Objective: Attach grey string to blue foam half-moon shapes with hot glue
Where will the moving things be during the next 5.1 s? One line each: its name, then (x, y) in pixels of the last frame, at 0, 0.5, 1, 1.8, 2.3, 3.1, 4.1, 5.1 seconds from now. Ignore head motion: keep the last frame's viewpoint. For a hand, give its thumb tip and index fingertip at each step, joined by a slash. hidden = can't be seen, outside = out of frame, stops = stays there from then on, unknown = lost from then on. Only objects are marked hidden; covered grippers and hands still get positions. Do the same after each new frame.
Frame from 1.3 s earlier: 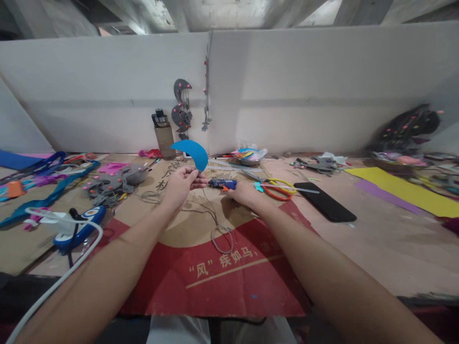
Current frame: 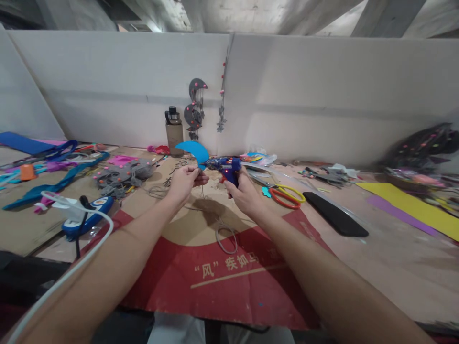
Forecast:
blue foam half-moon: (196, 149) (196, 149) (196, 149) (192, 148) (193, 146) (214, 146) (216, 149) (234, 154)
grey string: (219, 226) (219, 226) (219, 226) (219, 224) (218, 224) (228, 225) (228, 226) (232, 229)
blue hot glue gun: (228, 166) (227, 168) (227, 168) (228, 168) (229, 175) (226, 184) stops
left hand: (200, 169)/(202, 172) (200, 168)/(202, 171) (200, 168)/(202, 171) (198, 167)/(198, 168) (199, 166)/(200, 168) (216, 171)/(216, 171) (223, 173)/(219, 176) (226, 176)/(228, 174)
right hand: (226, 180)/(226, 170) (224, 181)/(225, 169) (224, 181)/(225, 168) (224, 181)/(226, 169) (228, 185)/(228, 182) (221, 173)/(224, 176) (225, 173)/(227, 176) (227, 174)/(222, 174)

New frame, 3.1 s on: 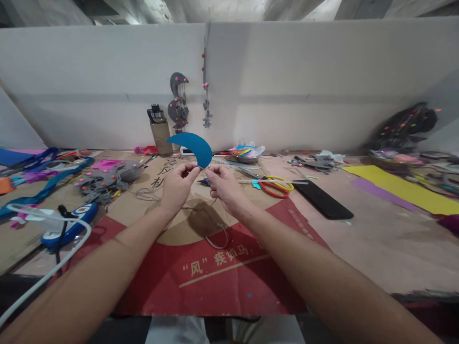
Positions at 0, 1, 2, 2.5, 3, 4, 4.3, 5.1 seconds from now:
blue foam half-moon: (195, 143) (197, 146) (216, 150) (221, 155) (223, 155) (221, 157) (200, 164) (192, 150)
left hand: (200, 169)/(201, 168) (206, 171)/(203, 173) (209, 173)/(212, 171) (207, 172)/(207, 174) (209, 173)/(207, 175) (207, 172)/(208, 177) (210, 174)/(209, 178) (205, 171)/(202, 172)
right hand: (205, 170)/(208, 173) (209, 169)/(212, 172) (210, 171)/(206, 171) (212, 169)/(212, 172) (215, 167)/(214, 172) (210, 169)/(210, 170) stops

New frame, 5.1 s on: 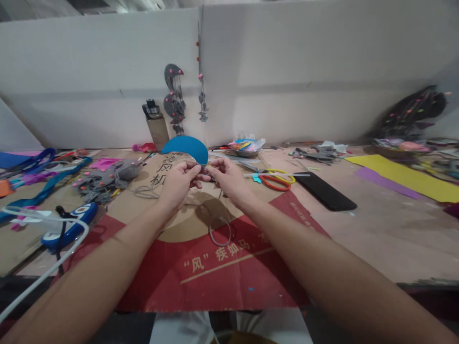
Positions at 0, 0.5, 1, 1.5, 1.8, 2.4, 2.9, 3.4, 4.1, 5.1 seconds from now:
blue foam half-moon: (189, 145) (191, 143) (201, 149) (184, 149) (220, 174) (236, 188) (226, 183) (174, 140) (169, 136) (177, 142)
grey string: (219, 219) (219, 215) (223, 213) (193, 198) (219, 206) (221, 212) (219, 207) (209, 199) (204, 198) (205, 200)
blue hot glue gun: (205, 173) (205, 173) (205, 173) (205, 173) (205, 173) (205, 173) (219, 161) (219, 159) (225, 136) (227, 137)
left hand: (203, 166)/(200, 167) (206, 167)/(205, 169) (212, 178)/(212, 182) (197, 168)/(196, 173) (219, 190)/(219, 191) (224, 201)/(228, 202) (217, 194)/(222, 197) (187, 159)/(187, 163) (183, 154)/(184, 159) (189, 159)/(189, 165)
right hand: (208, 167)/(211, 166) (212, 167)/(214, 163) (206, 172)/(205, 175) (193, 187)/(192, 196) (240, 170)/(240, 173) (239, 174)/(238, 176) (228, 176)/(234, 183) (227, 180)/(228, 174) (227, 167)/(227, 159) (225, 172)/(226, 166)

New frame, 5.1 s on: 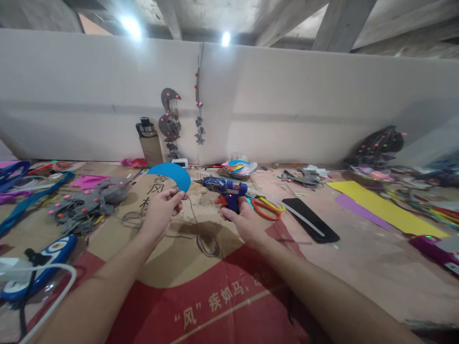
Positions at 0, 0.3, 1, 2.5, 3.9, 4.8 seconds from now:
blue hot glue gun: (229, 188) (229, 188) (225, 194) (213, 206) (215, 206) (217, 204)
right hand: (222, 208)/(222, 199) (222, 206)/(223, 198) (220, 204)/(220, 194) (211, 215)/(210, 211) (213, 214)/(212, 210) (216, 214)/(215, 211)

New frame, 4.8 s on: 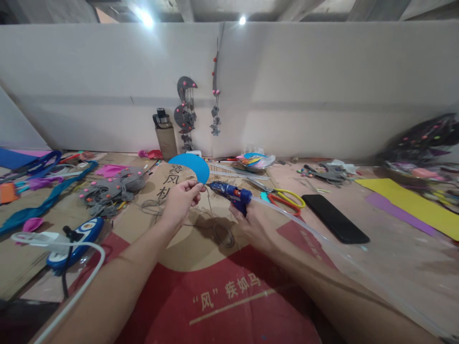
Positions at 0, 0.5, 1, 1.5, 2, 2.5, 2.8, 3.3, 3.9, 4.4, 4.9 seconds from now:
blue foam half-moon: (194, 163) (193, 163) (194, 162) (201, 165) (203, 167) (203, 167) (203, 167) (206, 168) (221, 182) (229, 176) (224, 173)
blue hot glue gun: (235, 194) (232, 191) (221, 197) (215, 196) stops
left hand: (205, 183)/(203, 188) (203, 182)/(202, 186) (203, 183)/(203, 187) (208, 188)/(208, 190) (211, 189)/(211, 192) (213, 189)/(211, 194) (214, 189)/(211, 195) (214, 190)/(212, 196) (218, 204)/(216, 208) (223, 199)/(221, 198) (214, 190)/(212, 192)
right hand: (233, 204)/(231, 202) (227, 197)/(230, 201) (221, 194)/(225, 191) (212, 193)/(215, 188) (219, 187)/(219, 191) (220, 188)/(220, 192) (219, 189)/(221, 192) (219, 191)/(223, 192) (221, 200)/(216, 193) (219, 189)/(227, 191) (217, 193)/(218, 193)

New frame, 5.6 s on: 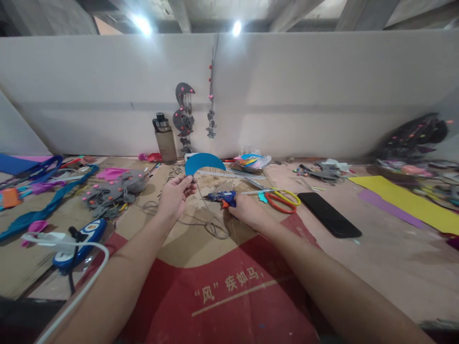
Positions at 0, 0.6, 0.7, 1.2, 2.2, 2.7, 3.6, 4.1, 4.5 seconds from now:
blue foam half-moon: (203, 160) (192, 164) (191, 164) (197, 169) (207, 171) (206, 170) (204, 169) (200, 166) (209, 169)
grey string: (211, 225) (203, 219) stops
blue hot glue gun: (224, 198) (231, 182) (231, 181) (227, 178) (223, 181) (223, 181) (223, 181) (226, 182) (223, 195)
left hand: (194, 177)/(193, 179) (185, 177)/(184, 180) (184, 177)/(183, 181) (193, 180)/(191, 186) (201, 183)/(199, 189) (200, 183)/(199, 189) (197, 181)/(196, 187) (193, 178)/(192, 182) (198, 182)/(199, 185)
right hand: (230, 207)/(233, 206) (230, 196)/(231, 188) (229, 194)/(230, 187) (225, 189)/(225, 181) (223, 193)/(220, 179) (222, 193)/(220, 179) (224, 193)/(222, 179) (225, 192)/(226, 188) (228, 194)/(232, 195)

